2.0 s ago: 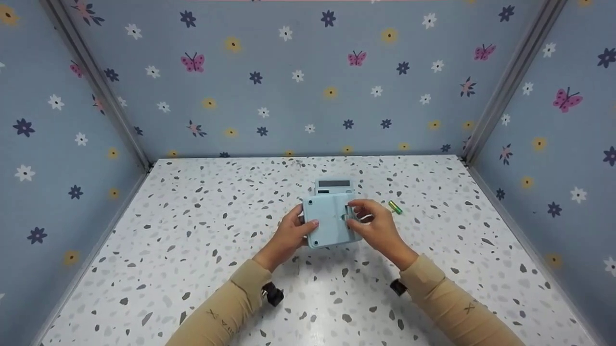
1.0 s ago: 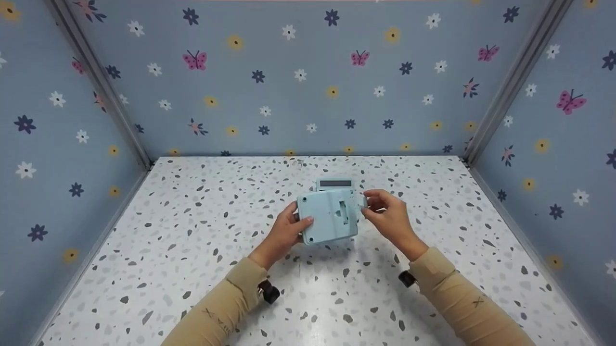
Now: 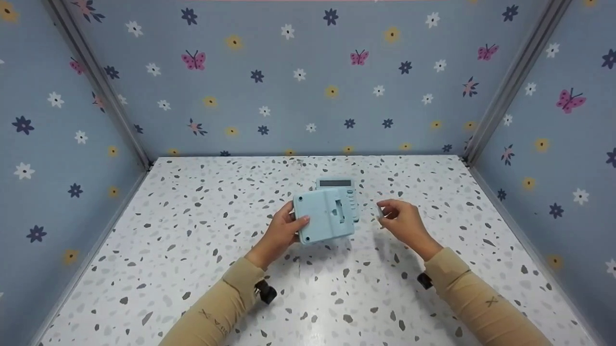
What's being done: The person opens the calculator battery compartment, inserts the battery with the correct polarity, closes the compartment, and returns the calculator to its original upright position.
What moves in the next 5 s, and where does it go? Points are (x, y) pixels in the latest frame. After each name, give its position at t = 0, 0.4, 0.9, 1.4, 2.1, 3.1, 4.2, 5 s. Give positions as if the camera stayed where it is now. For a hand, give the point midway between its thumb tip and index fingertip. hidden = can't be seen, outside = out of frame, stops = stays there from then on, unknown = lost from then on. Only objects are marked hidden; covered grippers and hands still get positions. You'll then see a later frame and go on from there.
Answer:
light blue battery cover: (380, 212) (382, 221) (381, 233) (380, 238) (380, 240) (384, 243) stops
right hand: (371, 207) (374, 215) (373, 228) (373, 234) (373, 235) (385, 204) (388, 192) (387, 201)

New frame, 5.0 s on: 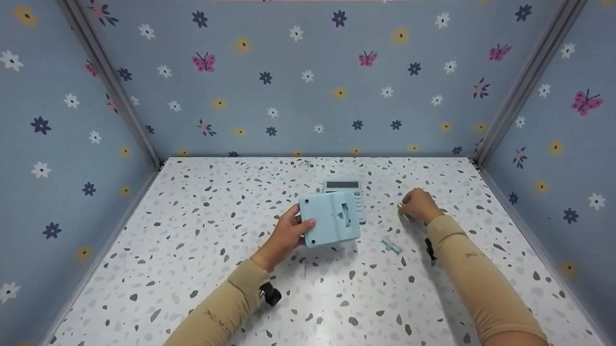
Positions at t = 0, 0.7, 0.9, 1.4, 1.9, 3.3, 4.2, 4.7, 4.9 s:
green and yellow battery: (400, 206) (400, 205) (400, 199) (400, 192) (398, 190) (374, 205) (356, 214) stops
right hand: (394, 203) (393, 204) (393, 198) (392, 191) (389, 188) (365, 204) (349, 205) stops

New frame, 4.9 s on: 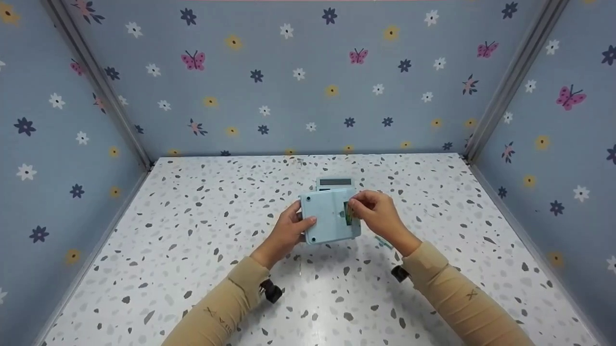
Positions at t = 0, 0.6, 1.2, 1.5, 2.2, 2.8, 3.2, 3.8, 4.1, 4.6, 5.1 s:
right hand: (342, 199) (341, 202) (343, 202) (343, 200) (345, 195) (345, 196) (351, 191) (364, 208) (368, 218) (374, 231) (374, 238)

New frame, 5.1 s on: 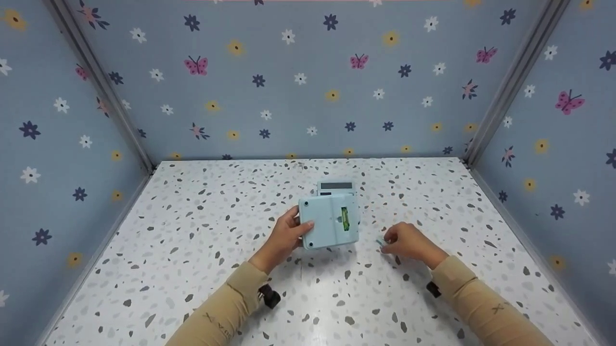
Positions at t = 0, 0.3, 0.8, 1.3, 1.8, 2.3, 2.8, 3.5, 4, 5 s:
light blue battery cover: (383, 243) (382, 243) (381, 243) (378, 230) (371, 221) (362, 221) (355, 219) (351, 217) stops
right hand: (375, 242) (374, 242) (373, 242) (367, 228) (359, 217) (350, 216) (345, 212) (344, 215) (345, 217) (346, 211)

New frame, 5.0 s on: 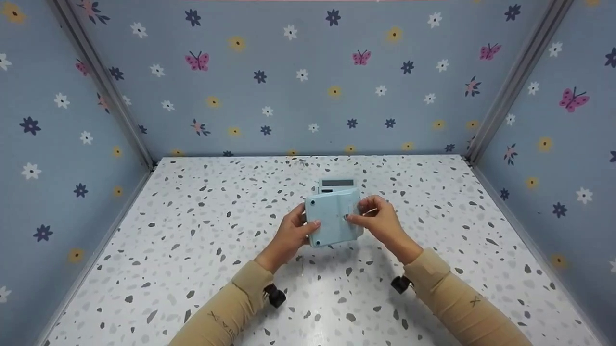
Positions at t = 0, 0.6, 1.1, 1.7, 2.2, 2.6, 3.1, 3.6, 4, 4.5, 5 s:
light blue calculator: (334, 218) (334, 218) (334, 216) (332, 209) (337, 211) (339, 214) (339, 217) (339, 216) (338, 213) (330, 208) (317, 202)
left hand: (313, 206) (314, 206) (315, 205) (318, 207) (323, 214) (328, 223) (330, 227) (321, 221) (319, 217) (310, 213) (297, 207)
right hand: (347, 208) (346, 206) (348, 204) (356, 199) (355, 197) (353, 202) (354, 203) (355, 199) (354, 197) (348, 190) (334, 186)

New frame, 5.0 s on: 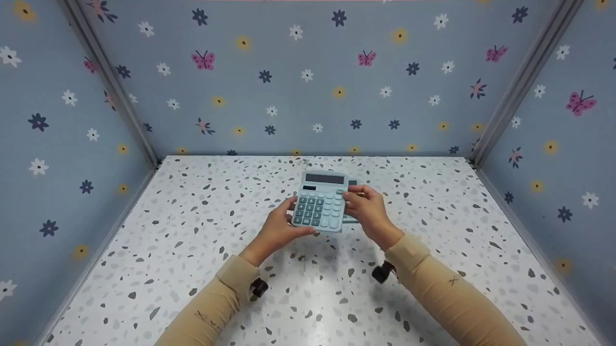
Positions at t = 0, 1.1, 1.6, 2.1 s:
light blue calculator: (321, 202) (297, 193) (291, 195) (290, 201)
left hand: (301, 207) (283, 199) (278, 203) (277, 210)
right hand: (337, 187) (311, 189) (305, 197) (304, 203)

